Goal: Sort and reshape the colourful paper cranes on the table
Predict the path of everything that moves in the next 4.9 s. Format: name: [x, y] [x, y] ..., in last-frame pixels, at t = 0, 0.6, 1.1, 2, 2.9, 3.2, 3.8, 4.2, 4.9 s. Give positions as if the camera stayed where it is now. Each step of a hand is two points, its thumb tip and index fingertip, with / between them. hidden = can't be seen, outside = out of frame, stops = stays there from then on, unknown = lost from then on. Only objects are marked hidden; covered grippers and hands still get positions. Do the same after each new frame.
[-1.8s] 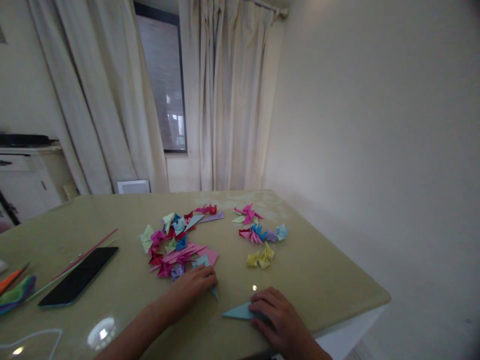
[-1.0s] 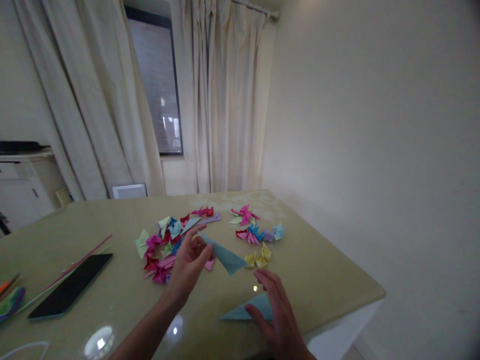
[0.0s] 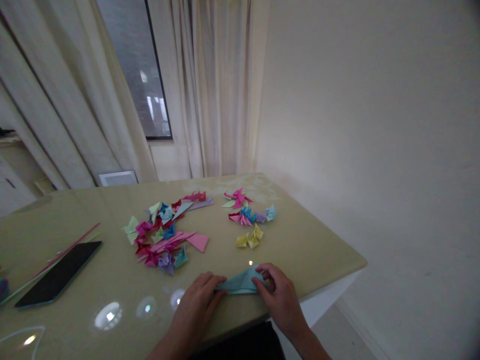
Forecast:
pink folded paper triangle: [197, 241] [208, 254] [214, 248] [234, 276] [240, 279] [239, 282] [239, 282] [239, 282] hidden
pink folded paper triangle: [173, 241] [173, 241] [173, 241] [173, 241] [163, 241] [172, 234] [240, 249] [244, 269] [242, 278]
left hand: [223, 289]/[228, 285] [203, 253]/[214, 250] [207, 246]/[210, 244] [207, 242]/[210, 239] [186, 243]/[190, 244] [190, 228]/[192, 229] [218, 248]/[220, 243] [229, 272]/[235, 265] [206, 247]/[210, 246]
right hand: [254, 275]/[256, 272] [257, 276]/[256, 273] [257, 270]/[257, 268] [249, 269]/[253, 279] [256, 266]/[262, 280] [251, 269]/[258, 279] [252, 260]/[253, 245] [256, 260]/[257, 260] [253, 269]/[253, 262]

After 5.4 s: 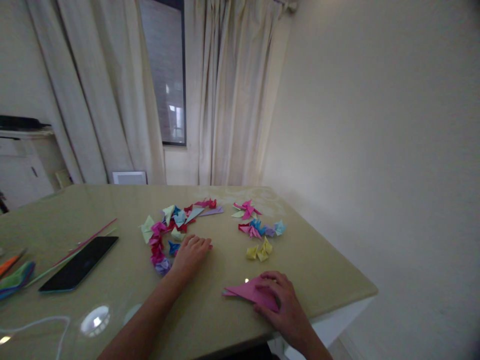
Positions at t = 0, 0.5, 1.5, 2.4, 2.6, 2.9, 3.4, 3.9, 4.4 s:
pink folded paper triangle: [191, 247] [216, 236] [258, 273] [262, 290] [259, 289] [257, 289] [249, 290] stops
magenta paper crane: hidden hidden [185, 252] [185, 252] [185, 252] [185, 252] [185, 251] [206, 230] [226, 233]
teal paper crane: [194, 263] [194, 263] [194, 263] [194, 263] [194, 263] [194, 263] [194, 263] [194, 263] [205, 261]
left hand: [200, 248]/[211, 245] [215, 236]/[212, 231] [243, 274]/[251, 262] [240, 295]/[239, 297] [238, 294]/[237, 296] [238, 297]/[239, 294] [174, 250]/[191, 241] [203, 236]/[204, 236] [215, 251]/[215, 240]
right hand: [254, 304]/[255, 286] [246, 280]/[244, 271] [268, 266]/[264, 272] [255, 316]/[256, 278] [257, 304]/[254, 280] [254, 303]/[253, 281] [254, 297]/[255, 282] [253, 263]/[250, 260] [231, 232]/[229, 232]

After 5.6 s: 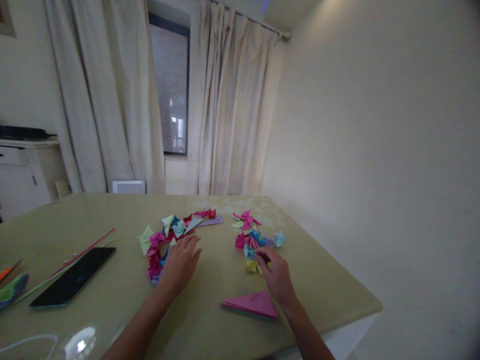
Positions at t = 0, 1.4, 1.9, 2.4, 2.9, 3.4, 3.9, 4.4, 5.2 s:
light blue paper crane: [179, 228] [179, 228] [192, 225] [252, 257] [254, 255] [297, 238] [291, 243] stops
red paper crane: hidden hidden hidden [182, 247] [182, 247] [187, 245] [207, 249] [228, 265] [293, 265]
dark blue paper crane: [168, 259] [168, 259] [168, 259] [168, 259] [168, 259] [168, 259] [168, 259] [168, 259] [228, 265]
left hand: [197, 250]/[201, 239] [178, 247]/[184, 240] [189, 241]/[193, 231] [236, 296]/[252, 281] [239, 298]/[252, 286] [179, 252]/[186, 242] [202, 249]/[207, 244] [221, 258]/[228, 250] [222, 271]/[230, 264]
right hand: [256, 254]/[253, 254] [285, 265]/[284, 263] [288, 264]/[287, 261] [257, 266]/[255, 255] [257, 265]/[257, 262] [299, 237]/[299, 241] [288, 242]/[289, 235] [234, 266]/[231, 266] [292, 269]/[292, 272]

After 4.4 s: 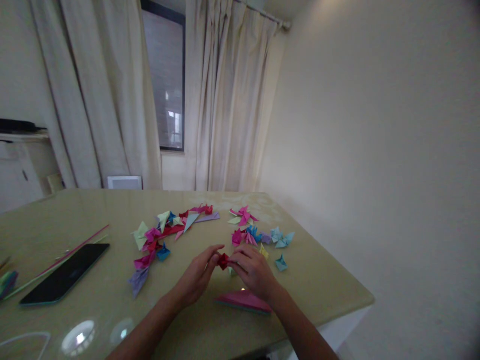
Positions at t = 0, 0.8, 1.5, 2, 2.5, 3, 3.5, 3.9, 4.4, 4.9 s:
red paper crane: [223, 261] [289, 260] [279, 260] stops
dark blue paper crane: [163, 253] [225, 261] [235, 263] stops
red paper crane: [151, 247] [151, 247] [168, 245] [226, 260] stops
light blue and red folded paper triangles: [191, 220] [191, 220] [191, 220] [191, 220] [191, 220] [194, 233] [197, 235] [195, 234] [186, 225] [174, 215]
left hand: [218, 254]/[224, 246] [219, 267]/[227, 259] [162, 247]/[165, 244] [210, 250]/[215, 244] [191, 236]/[186, 230] [189, 240]/[181, 233] [194, 242]/[184, 237] [190, 241]/[184, 238] unknown
right hand: [230, 262]/[228, 262] [288, 264]/[288, 266] [282, 265]/[282, 265] stops

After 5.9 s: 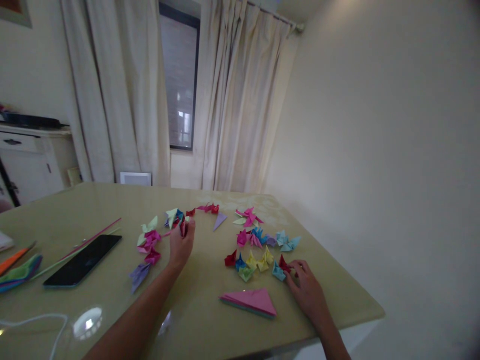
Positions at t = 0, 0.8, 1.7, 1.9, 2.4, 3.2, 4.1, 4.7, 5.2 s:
light blue and red folded paper triangles: [184, 226] [188, 227] [203, 231] [212, 238] [260, 299] [260, 297] [254, 297] stops
lavender folded paper triangle: [220, 220] [220, 220] [220, 220] [220, 220] [220, 220] [220, 220] [226, 221] [233, 224] [271, 283]
left hand: [193, 221]/[188, 234] [200, 226]/[192, 234] [213, 229]/[204, 240] [223, 237]/[216, 243] [250, 298]/[255, 284] [263, 292]/[252, 277] [218, 235]/[220, 236] [215, 230]/[217, 230] [241, 288]/[250, 282]
right hand: [287, 271]/[285, 267] [288, 271]/[285, 266] [288, 270]/[285, 266] [288, 270]/[285, 266] [287, 270]/[285, 267] [288, 270]/[285, 267] [288, 271]/[285, 267] [289, 268]/[287, 266] [279, 295]/[266, 278]

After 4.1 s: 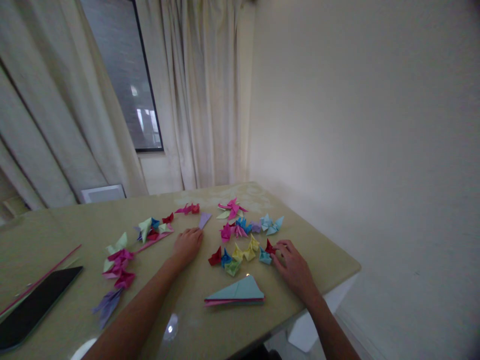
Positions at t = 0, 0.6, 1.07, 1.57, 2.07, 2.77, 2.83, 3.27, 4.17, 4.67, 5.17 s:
lavender folded paper triangle: [204, 220] [209, 222] [246, 278] [238, 293] [235, 294] stops
lavender paper crane: [107, 306] [107, 306] [107, 306] [107, 306] [107, 306] [132, 299] [136, 295] [216, 281] [210, 226] [208, 228] [206, 230]
magenta paper crane: [125, 280] [125, 280] [125, 280] [125, 280] [125, 280] [125, 280] [125, 280] [125, 280] [136, 268] [166, 263] [169, 255]
left hand: [201, 235]/[203, 235] [193, 232]/[197, 231] [223, 287]/[232, 278] [230, 305]/[228, 286] [230, 303]/[231, 291] [127, 301]/[128, 296] [134, 298]/[135, 296] [215, 282]/[216, 280] [141, 269]/[145, 269] [171, 267]/[171, 264] [169, 267]/[171, 267]
right hand: [274, 253]/[271, 250] [274, 251]/[272, 248] [261, 284]/[250, 269] [245, 293]/[242, 280] [239, 300]/[241, 290] [242, 296]/[240, 273] [243, 296]/[240, 273] [227, 302]/[224, 277] [213, 222]/[210, 221] [193, 234]/[190, 230] [171, 262]/[169, 249]

